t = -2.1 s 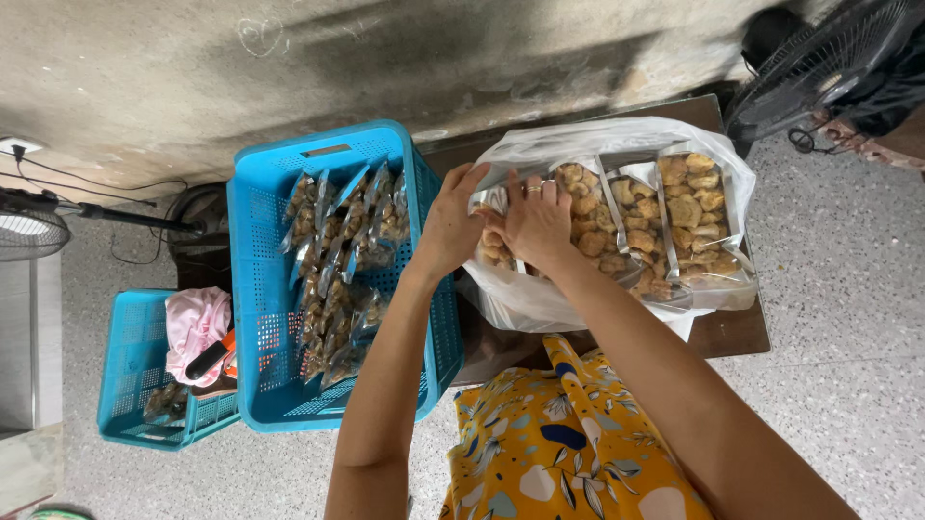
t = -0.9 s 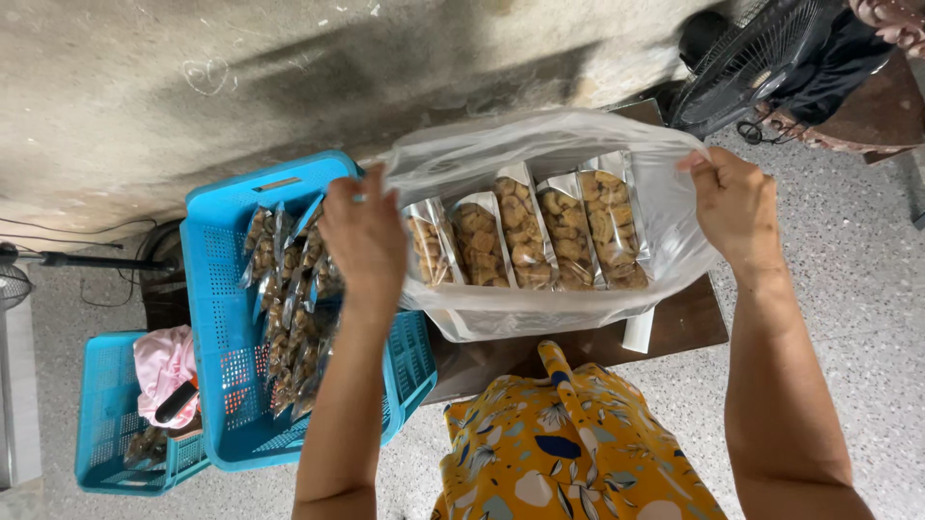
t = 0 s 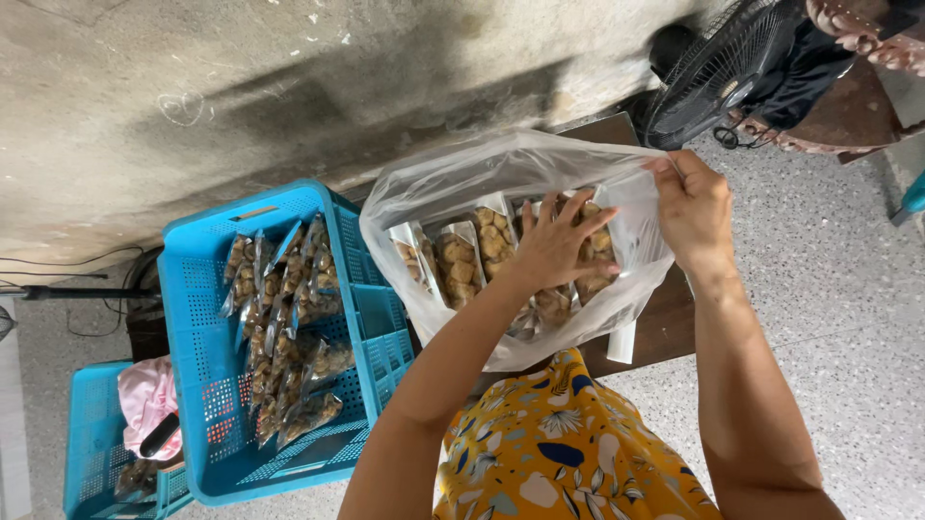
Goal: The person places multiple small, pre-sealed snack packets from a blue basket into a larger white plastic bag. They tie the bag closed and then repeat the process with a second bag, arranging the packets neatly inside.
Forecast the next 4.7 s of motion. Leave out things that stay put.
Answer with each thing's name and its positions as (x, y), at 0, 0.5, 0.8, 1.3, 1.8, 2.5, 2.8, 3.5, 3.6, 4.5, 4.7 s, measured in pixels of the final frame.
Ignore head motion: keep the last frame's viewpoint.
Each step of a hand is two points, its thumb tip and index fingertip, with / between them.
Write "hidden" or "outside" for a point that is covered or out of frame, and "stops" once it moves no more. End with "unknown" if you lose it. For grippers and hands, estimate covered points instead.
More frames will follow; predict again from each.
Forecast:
left hand: (620, 273)/(618, 206) (545, 229)/(509, 180) (496, 235)/(474, 198) (473, 212)/(467, 192) (565, 218)/(552, 177) (577, 237)/(547, 190) (400, 241)/(364, 221) (265, 254)/(278, 254) (249, 258)/(260, 260) (411, 234)/(398, 225) (359, 205)/(337, 225)
right hand: (660, 161)/(648, 164) (646, 165)/(643, 165) (639, 170)/(640, 168) (631, 167)/(632, 166) (637, 169)/(637, 166) (633, 176)/(646, 156) (651, 182)/(638, 175) (771, 139)/(747, 151) (822, 140)/(806, 151) (589, 172)/(596, 175) (638, 136)/(662, 148)

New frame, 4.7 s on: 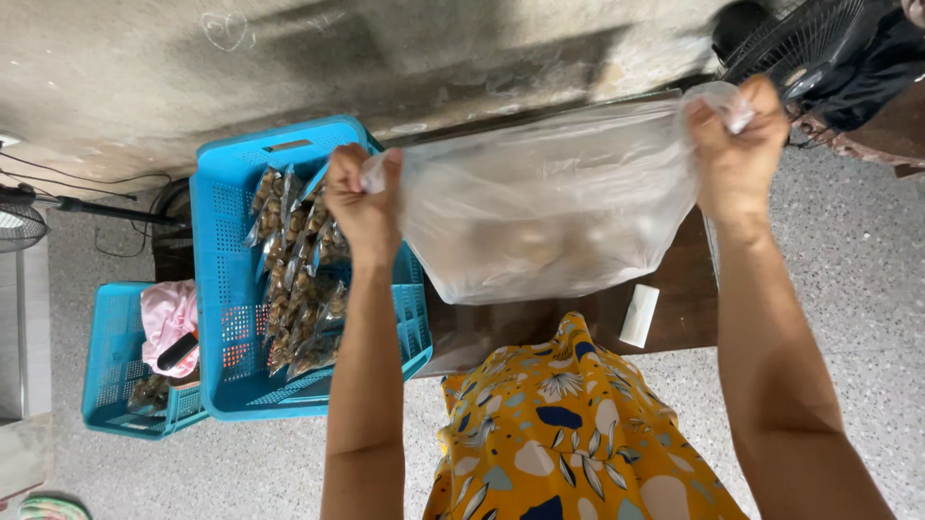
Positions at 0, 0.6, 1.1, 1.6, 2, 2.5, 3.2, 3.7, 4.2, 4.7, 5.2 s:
white plastic bag of snack packets: (542, 205) (576, 230) (560, 237) (551, 221) (557, 214) (522, 230) (540, 233) (545, 232) (549, 236) (547, 235) (542, 241)
left hand: (396, 155)/(372, 173) (467, 305)/(412, 215) (468, 220)/(474, 192) (458, 174)/(439, 180) (511, 187)/(441, 125) (602, 189)/(621, 161) (495, 217)/(481, 181) (505, 175)/(513, 172) (523, 187)/(541, 185) (535, 197)/(533, 164) (573, 203)/(572, 186)
right hand: (696, 109)/(722, 125) (759, 186)/(708, 172) (627, 185)/(627, 163) (637, 254)/(702, 132) (631, 167)/(625, 168) (574, 200)/(578, 182) (570, 204)/(567, 181) (586, 175)/(576, 168) (582, 163)/(574, 185) (584, 141)/(562, 154) (592, 142)/(554, 186)

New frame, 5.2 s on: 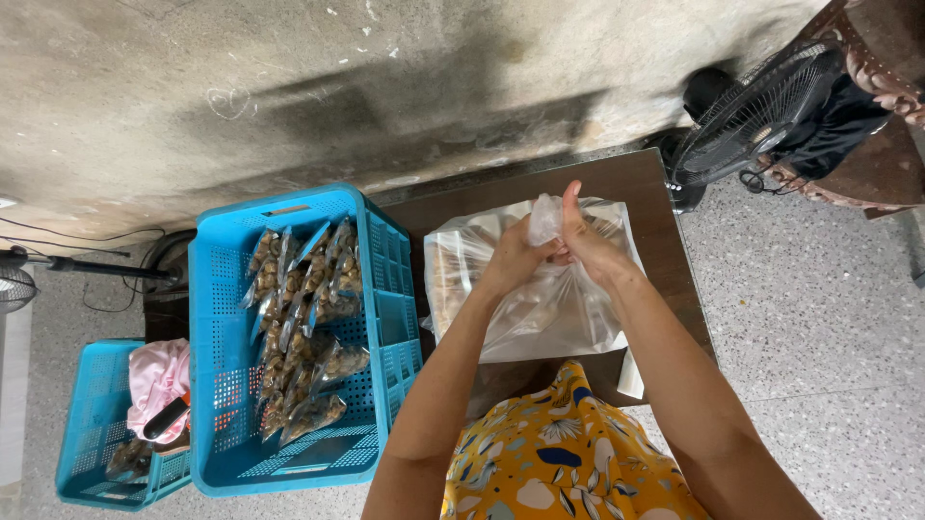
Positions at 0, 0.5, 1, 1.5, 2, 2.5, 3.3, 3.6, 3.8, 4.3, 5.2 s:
left hand: (560, 241)/(558, 224) (528, 211)/(531, 214) (577, 173)/(572, 179) (619, 205)/(617, 188) (538, 226)/(543, 215) (541, 252)/(525, 233) (523, 241)/(531, 239) (540, 232)/(540, 243) (553, 226)/(546, 244) (527, 222)/(526, 222) (547, 239)/(536, 222)
right hand: (576, 184)/(541, 225) (540, 230)/(542, 247) (541, 240)/(533, 222) (557, 235)/(548, 227) (555, 214)/(537, 228) (550, 218)/(540, 223) (543, 253)/(542, 246) (554, 241)/(564, 229) (549, 238)/(563, 233) (556, 286)/(567, 298) (556, 239)/(560, 220)

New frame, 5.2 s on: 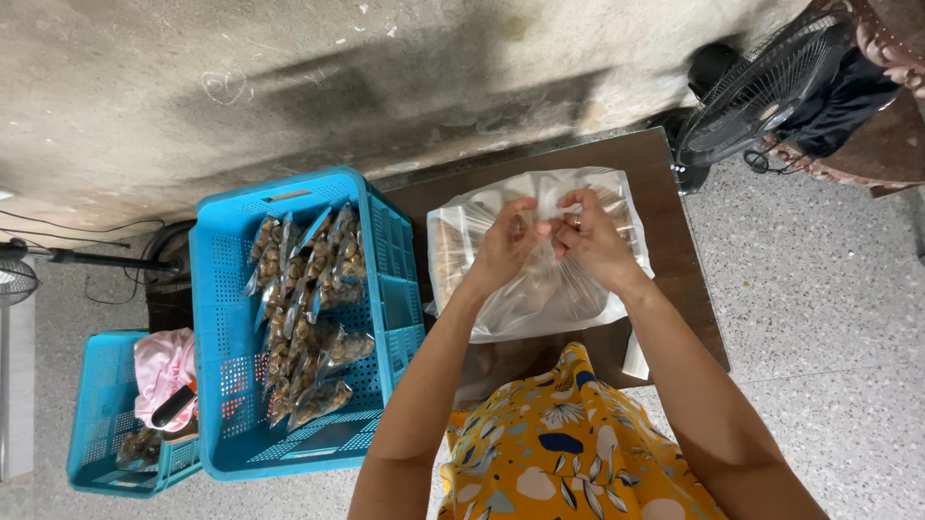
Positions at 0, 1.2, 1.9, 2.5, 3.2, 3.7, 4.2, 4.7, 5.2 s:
left hand: (545, 225)/(534, 208) (527, 202)/(532, 199) (510, 206)/(512, 202) (537, 230)/(540, 223) (532, 225)/(536, 214) (521, 232)/(522, 214) (542, 252)/(537, 235) (536, 248)/(543, 242) (532, 252)/(540, 246)
right hand: (555, 224)/(558, 205) (539, 228)/(529, 224) (543, 231)/(535, 238) (540, 234)/(538, 236) (552, 211)/(544, 229) (559, 215)/(549, 222) (568, 228)/(568, 236) (551, 255)/(545, 251) (552, 254)/(542, 254)

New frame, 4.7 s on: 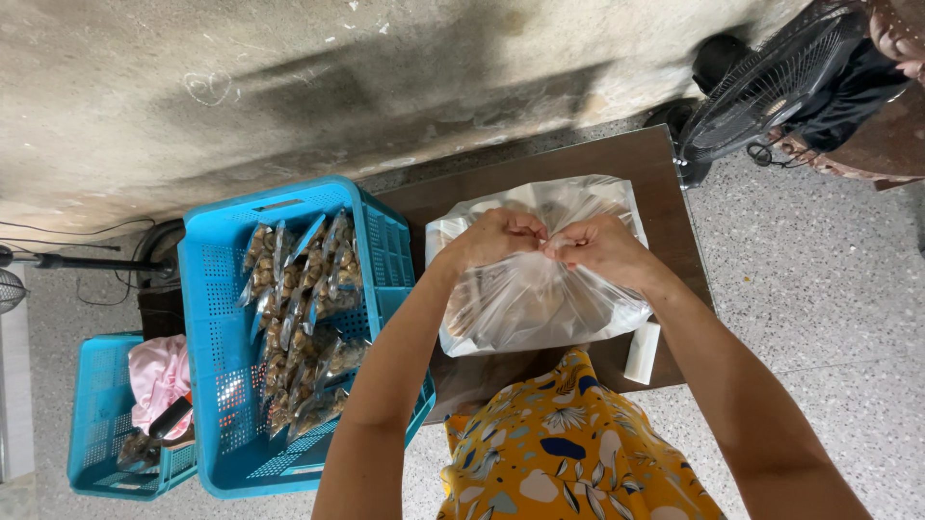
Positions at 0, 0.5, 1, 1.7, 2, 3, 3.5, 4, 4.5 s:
white plastic bag of snack packets: (538, 266) (538, 265) (541, 262) (543, 264) (543, 264) (540, 259) (542, 255) (528, 260) (617, 254)
left hand: (538, 246)/(544, 240) (534, 250)/(542, 244) (540, 243)/(537, 240) (535, 247)/(547, 241) (538, 248)/(544, 244) (537, 249)/(539, 237) (457, 212)/(455, 184) (422, 290)/(458, 286) (488, 232)/(511, 235)
right hand: (553, 253)/(547, 249) (553, 253)/(543, 253) (559, 247)/(561, 227) (556, 251)/(554, 245) (555, 253)/(558, 248) (561, 266)/(557, 261) (548, 240)/(550, 206) (499, 257)/(519, 240) (612, 238)/(634, 225)

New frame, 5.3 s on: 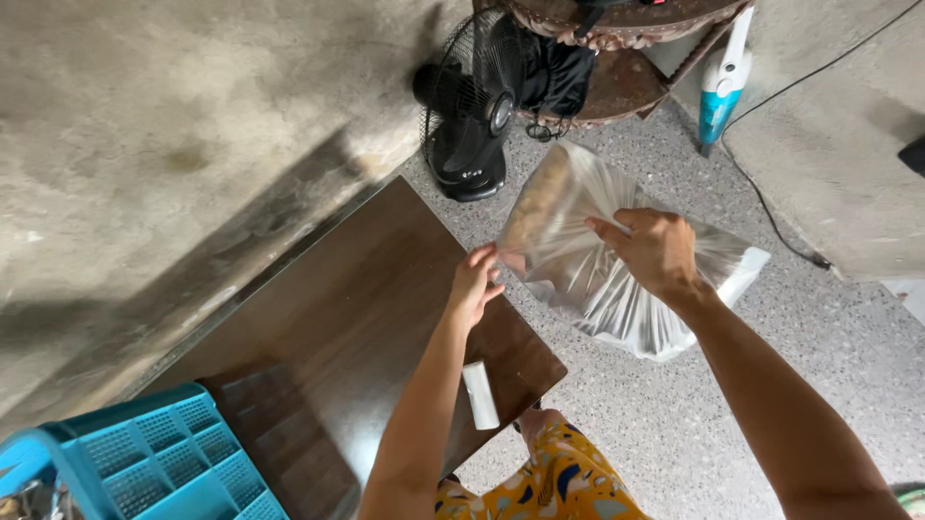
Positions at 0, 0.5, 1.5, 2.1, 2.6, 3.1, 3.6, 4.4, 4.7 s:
white plastic bag of snack packets: (619, 253) (587, 236) (568, 246) stops
roll of white plastic bags: (480, 396) (518, 367) (503, 378) (450, 366) (347, 436) (280, 498) (294, 487) (304, 461) outside
left hand: (493, 255)/(497, 245) (516, 339)/(487, 318) (504, 383)/(485, 374) (426, 401)/(429, 390) (254, 503)/(247, 491) outside outside outside outside
right hand: (594, 218)/(607, 225) (579, 223)/(591, 221) (563, 258)/(574, 240) (461, 376)/(466, 323) (377, 398)/(373, 383) (342, 421)/(336, 420) (280, 471)/(293, 465) (281, 440)/(296, 440) (250, 489)/(256, 461)

